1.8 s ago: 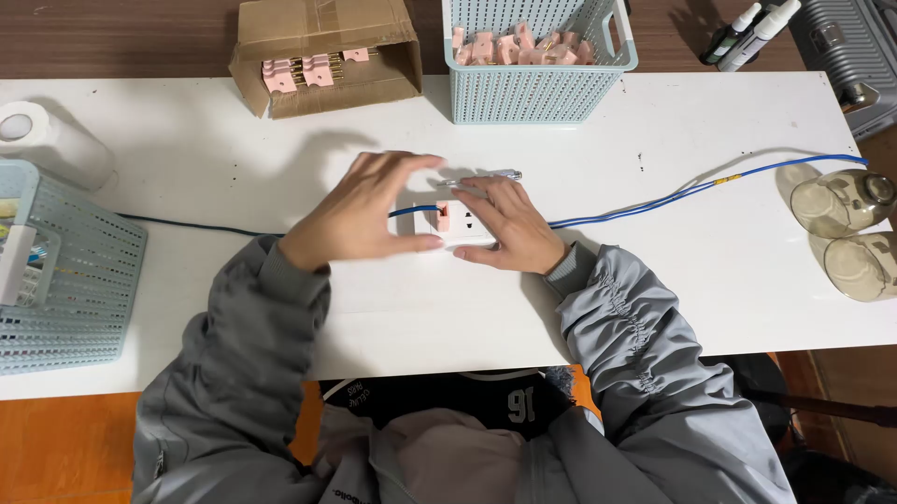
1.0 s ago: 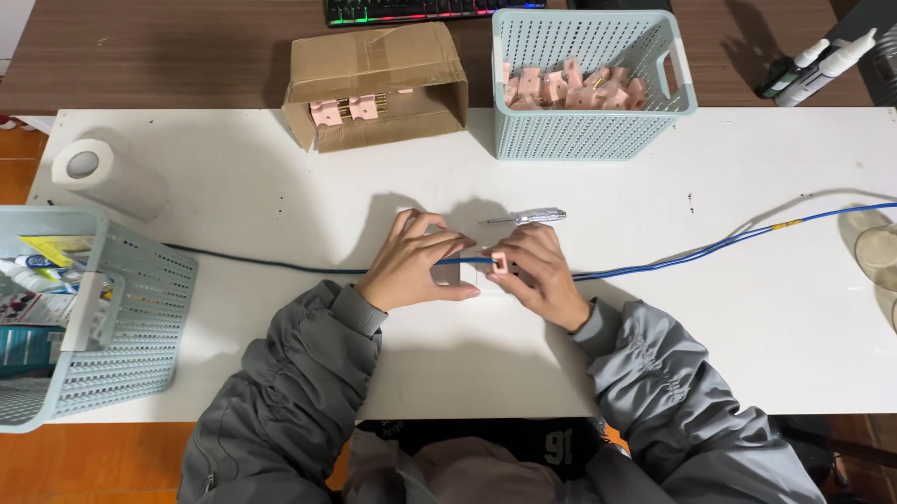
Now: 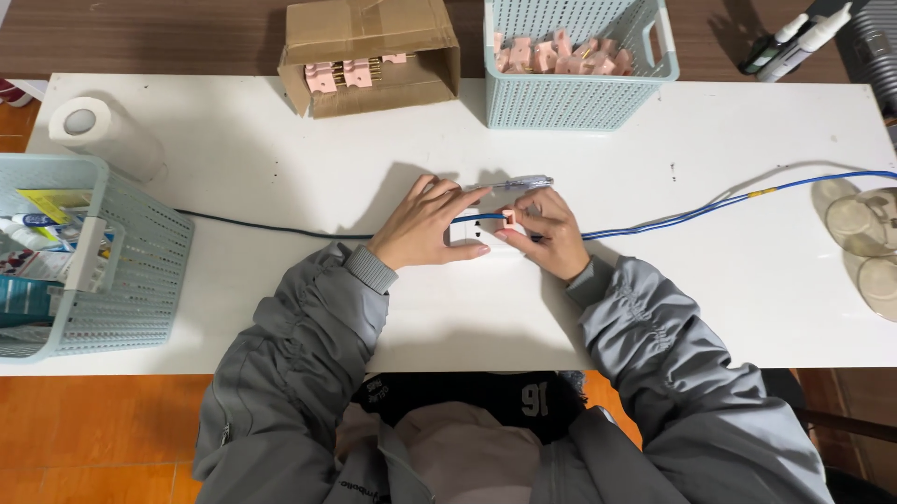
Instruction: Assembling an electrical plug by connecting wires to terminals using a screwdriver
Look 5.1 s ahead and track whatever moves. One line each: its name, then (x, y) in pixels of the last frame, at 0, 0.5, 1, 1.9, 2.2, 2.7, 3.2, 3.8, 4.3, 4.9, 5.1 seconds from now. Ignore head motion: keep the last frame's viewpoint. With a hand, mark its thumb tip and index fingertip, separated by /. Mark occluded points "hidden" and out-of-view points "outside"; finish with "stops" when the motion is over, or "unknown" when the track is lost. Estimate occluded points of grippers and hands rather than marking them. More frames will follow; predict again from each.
right hand: (498, 232)/(502, 212) (492, 237)/(491, 214) (489, 245)/(487, 213) stops

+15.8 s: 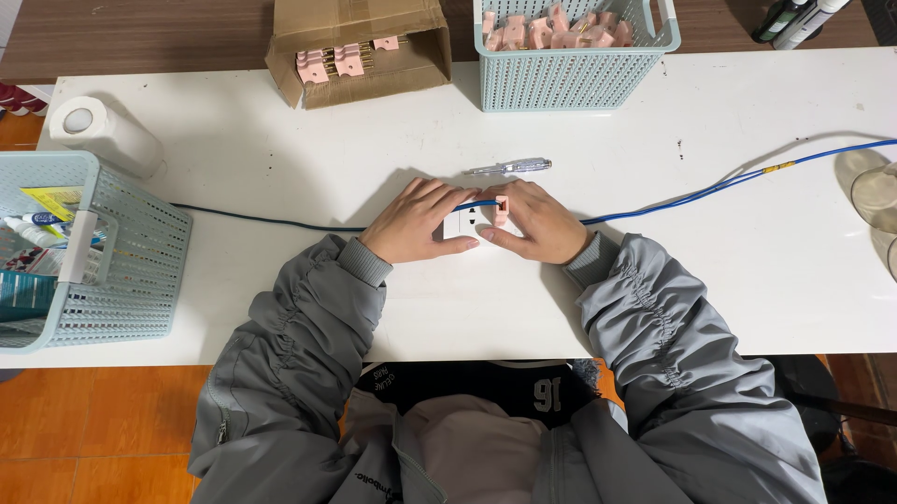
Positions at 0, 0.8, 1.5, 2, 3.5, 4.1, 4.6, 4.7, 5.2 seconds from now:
pink plug with blue cord: (502, 210) (501, 210) (501, 206) (504, 207) (436, 148) (441, 152) (442, 154) (444, 156) (481, 183)
white socket box with blue wires: (479, 223) (479, 222) (479, 223) (481, 224) (531, 131) stops
left hand: (475, 247)/(476, 192) (475, 248)/(476, 192) (475, 243)/(477, 193) (473, 245)/(473, 198) (392, 151)/(399, 165) (399, 152)/(402, 169) (400, 155)/(403, 170) (402, 157)/(405, 171) (447, 184)/(438, 192)
right hand: (482, 232)/(481, 199) (483, 233)/(482, 200) (488, 218)/(493, 200) (490, 218)/(494, 200) (524, 155)/(535, 121) (521, 161)/(537, 116) (498, 173)/(509, 164) (522, 159)/(524, 151) (487, 185)/(473, 186)

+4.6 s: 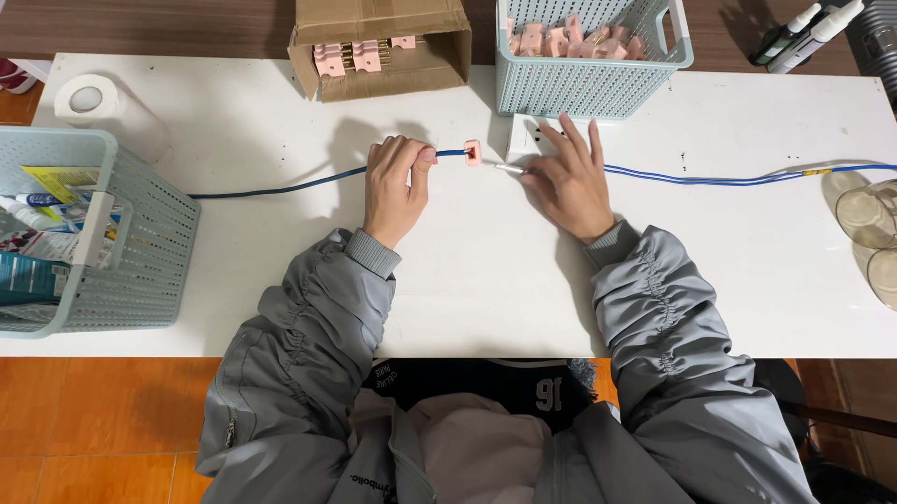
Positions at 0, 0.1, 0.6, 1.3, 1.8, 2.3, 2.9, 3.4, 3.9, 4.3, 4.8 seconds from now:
pink plug with blue cord: (472, 153) (474, 154) (505, 183) (491, 192) (477, 207) (473, 203) (478, 204) (479, 210) (482, 214) stops
clear-handled tester screwdriver: (521, 169) (542, 158) (524, 173) (512, 199) (485, 227) (497, 170) (542, 177) (513, 191) (496, 195) (489, 197) (485, 202)
left hand: (432, 151)/(432, 166) (433, 153)/(433, 168) (475, 182)/(463, 190) (462, 187)/(448, 193) (484, 226)/(475, 202) (478, 217)/(476, 193) (482, 218)/(477, 196) (487, 223)/(478, 204) (487, 228)/(476, 207) (485, 226)/(469, 212) (486, 231)/(471, 216)
right hand: (517, 175)/(528, 167) (542, 162)/(544, 155) (511, 185)/(495, 186) (496, 198)/(501, 188) (499, 212)/(480, 201) (527, 185)/(521, 152) (543, 181)/(558, 146) (513, 196)/(521, 169) (500, 198)/(499, 173) (486, 196)/(476, 184) (493, 203)/(482, 193)

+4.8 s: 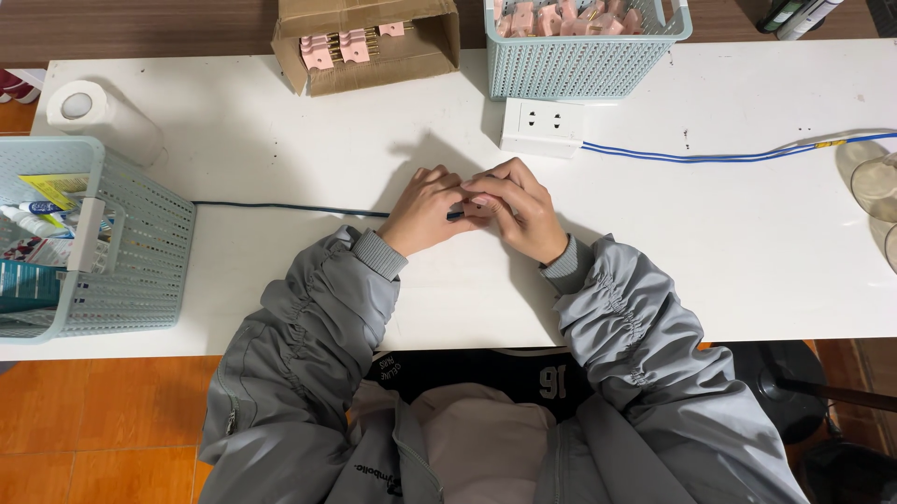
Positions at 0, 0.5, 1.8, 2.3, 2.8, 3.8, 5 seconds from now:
left hand: (479, 222)/(464, 206) (479, 217)/(471, 200) (480, 223)/(468, 210) (482, 226)/(468, 211) (480, 228)/(468, 209) (484, 230)/(470, 209) (479, 372)/(486, 349)
right hand: (480, 194)/(468, 184) (483, 191)/(483, 166) (484, 192)/(483, 177) (480, 195)/(476, 179) (485, 194)/(476, 171) (479, 202)/(472, 183) (485, 194)/(476, 173)

